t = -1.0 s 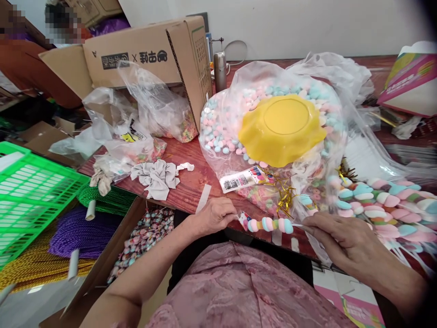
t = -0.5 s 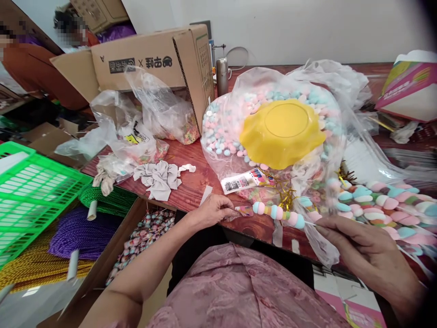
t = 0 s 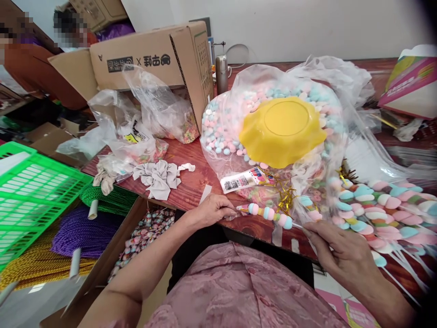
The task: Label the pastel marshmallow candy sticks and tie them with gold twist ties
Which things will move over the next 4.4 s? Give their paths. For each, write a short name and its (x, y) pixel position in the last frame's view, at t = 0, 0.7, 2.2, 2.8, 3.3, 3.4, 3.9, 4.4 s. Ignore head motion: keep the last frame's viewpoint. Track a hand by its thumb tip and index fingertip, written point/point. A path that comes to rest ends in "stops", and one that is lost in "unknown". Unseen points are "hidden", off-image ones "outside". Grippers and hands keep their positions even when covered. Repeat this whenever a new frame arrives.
pastel marshmallow candy stick: (270, 214) (261, 224) (253, 221) (249, 223) (244, 218) (248, 219) (255, 223) (241, 218)
clear printed candy wrapper: (241, 210) (240, 222) (237, 217) (235, 220) (237, 217) (240, 218) (246, 220) (240, 218)
left hand: (236, 214)/(236, 217) (235, 219)/(233, 226) (248, 234)/(236, 221) (244, 239)/(234, 218) (250, 249)/(245, 221) (252, 249)/(260, 215) (248, 247)/(263, 193) (243, 249)/(251, 187)
right hand: (308, 232)/(302, 229) (304, 231)/(291, 229) (292, 235)/(282, 240) (280, 231)/(288, 249) (277, 219)/(267, 220) (280, 221)/(257, 205) (266, 240)/(247, 207) (250, 221)/(244, 218)

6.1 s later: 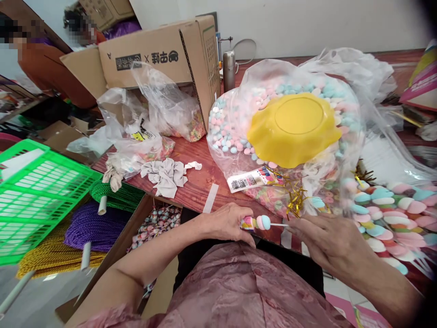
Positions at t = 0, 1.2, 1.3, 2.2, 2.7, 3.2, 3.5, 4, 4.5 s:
pastel marshmallow candy stick: (250, 223) (256, 230) (256, 226) (257, 223) (250, 228) (257, 238) (231, 235) (237, 211) (241, 191)
clear printed candy wrapper: (247, 223) (258, 230) (259, 226) (257, 223) (250, 228) (257, 238) (231, 235) (237, 211) (241, 191)
left hand: (259, 250)/(247, 229) (270, 268)/(254, 243) (271, 263)/(261, 241) (256, 201)/(264, 211) (265, 204)/(264, 220) (261, 246)/(255, 246) (252, 224)/(246, 235) (251, 231)/(249, 238) (253, 172)/(250, 179)
right hand: (306, 227)/(294, 233) (275, 229)/(268, 237) (275, 224)/(265, 230) (264, 206)/(257, 208) (271, 206)/(253, 195) (268, 231)/(271, 246) (268, 229)/(250, 219) (267, 225)/(268, 239) (272, 174)/(272, 173)

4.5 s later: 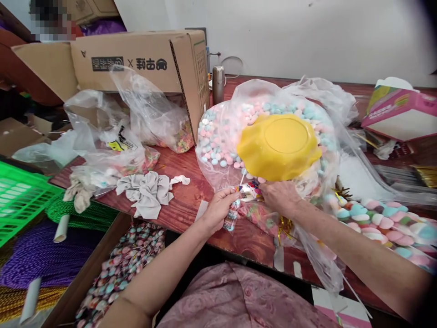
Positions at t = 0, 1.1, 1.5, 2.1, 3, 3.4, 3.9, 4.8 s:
pastel marshmallow candy stick: (233, 212) (251, 241) (242, 245) (247, 244) (255, 244) (229, 292) (227, 280) (253, 281)
clear printed candy wrapper: (233, 212) (251, 241) (242, 245) hidden hidden (229, 292) (227, 280) (253, 283)
gold twist tie: hidden (291, 221) (250, 220) (251, 221) (263, 236) (264, 282) hidden hidden
left hand: (245, 192)/(241, 198) (272, 220)/(265, 223) (257, 226)/(258, 233) (258, 230)/(260, 240) (265, 240)/(255, 255) outside/(262, 310) (260, 322)/(260, 306) (255, 237)/(246, 192)
right hand: (261, 191)/(261, 188) (275, 213)/(269, 213) (265, 226)/(249, 220) (262, 228)/(247, 220) (261, 239)/(260, 247) (292, 323)/(267, 310) (272, 292)/(259, 292) (256, 235)/(254, 245)

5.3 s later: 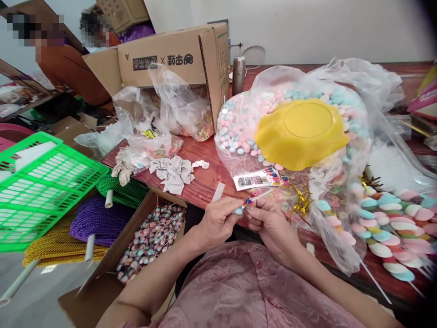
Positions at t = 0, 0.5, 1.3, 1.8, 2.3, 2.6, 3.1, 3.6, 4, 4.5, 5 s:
pastel marshmallow candy stick: (333, 221) (333, 221) (337, 220) (375, 207) (308, 196) (305, 189) (302, 188) (292, 193) (278, 188) (277, 186) (276, 200)
clear printed candy wrapper: hidden hidden (269, 177) (271, 176) (264, 176) (264, 176) (264, 175) (261, 180) (261, 181) (268, 184) (267, 202)
right hand: (245, 210)/(250, 214) (244, 219)/(244, 222) (368, 258)/(359, 248) outside/(429, 245) (363, 221)/(354, 216) (351, 212)/(344, 209) (349, 208)/(340, 206) (348, 206)/(329, 204) (327, 194)/(315, 200) (324, 191)/(311, 193) (317, 199)/(300, 199)

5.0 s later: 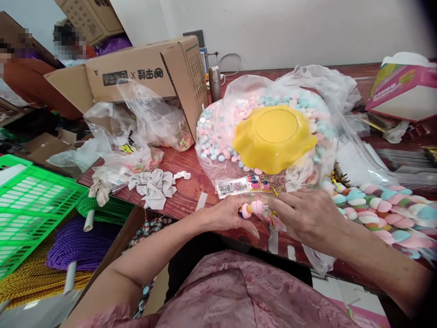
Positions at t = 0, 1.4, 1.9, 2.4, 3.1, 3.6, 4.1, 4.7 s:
pastel marshmallow candy stick: (251, 209) (260, 224) (253, 227) (250, 225) (247, 224) (247, 216) (237, 220) (234, 212)
clear printed candy wrapper: (244, 210) (243, 228) (236, 226) (237, 226) (239, 229) (223, 212) (207, 196) (204, 193)
left hand: (261, 238)/(262, 218) (235, 231)/(246, 232) (260, 249)/(241, 234) (258, 253)/(247, 234) (256, 259)/(240, 234) (237, 213)/(246, 203) (217, 205)/(223, 196) (211, 179)/(213, 196)
right hand: (285, 206)/(271, 206) (296, 212)/(284, 216) (297, 226)/(279, 226) (293, 228)/(277, 228) (268, 215)/(262, 218) (272, 226)/(266, 228) (262, 236)/(257, 239) (258, 232)/(254, 229)

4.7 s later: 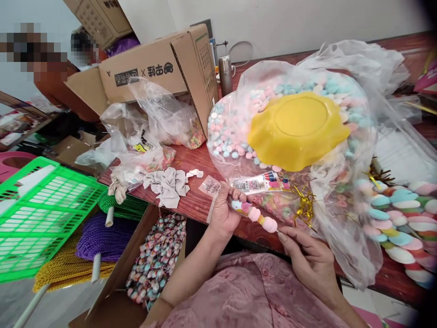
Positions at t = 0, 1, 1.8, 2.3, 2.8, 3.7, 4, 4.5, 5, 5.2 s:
pastel marshmallow candy stick: (253, 214) (248, 215) (241, 203) (236, 201) (235, 205) (236, 204) (233, 204) (232, 205) (220, 194) (220, 195)
clear printed candy wrapper: (220, 193) (222, 191) (215, 183) (216, 183) (210, 188) (213, 191) (221, 194) (230, 204) (216, 191) (214, 191)
left hand: (227, 177)/(229, 196) (237, 188)/(235, 201) (223, 176)/(235, 186) (221, 187)/(238, 193) (217, 177)/(223, 193) (238, 194)/(236, 202) (214, 178)/(221, 177) (215, 179)/(225, 193) (230, 185)/(229, 201) (223, 180)/(226, 191)
right hand: (281, 236)/(276, 233) (267, 231)/(263, 235) (266, 216)/(259, 214) (254, 218)/(259, 233) (260, 222)/(251, 220) (249, 216)/(251, 228) (255, 218)/(258, 230) (249, 220)/(249, 227) (239, 215)/(239, 220) (248, 218)/(242, 220)

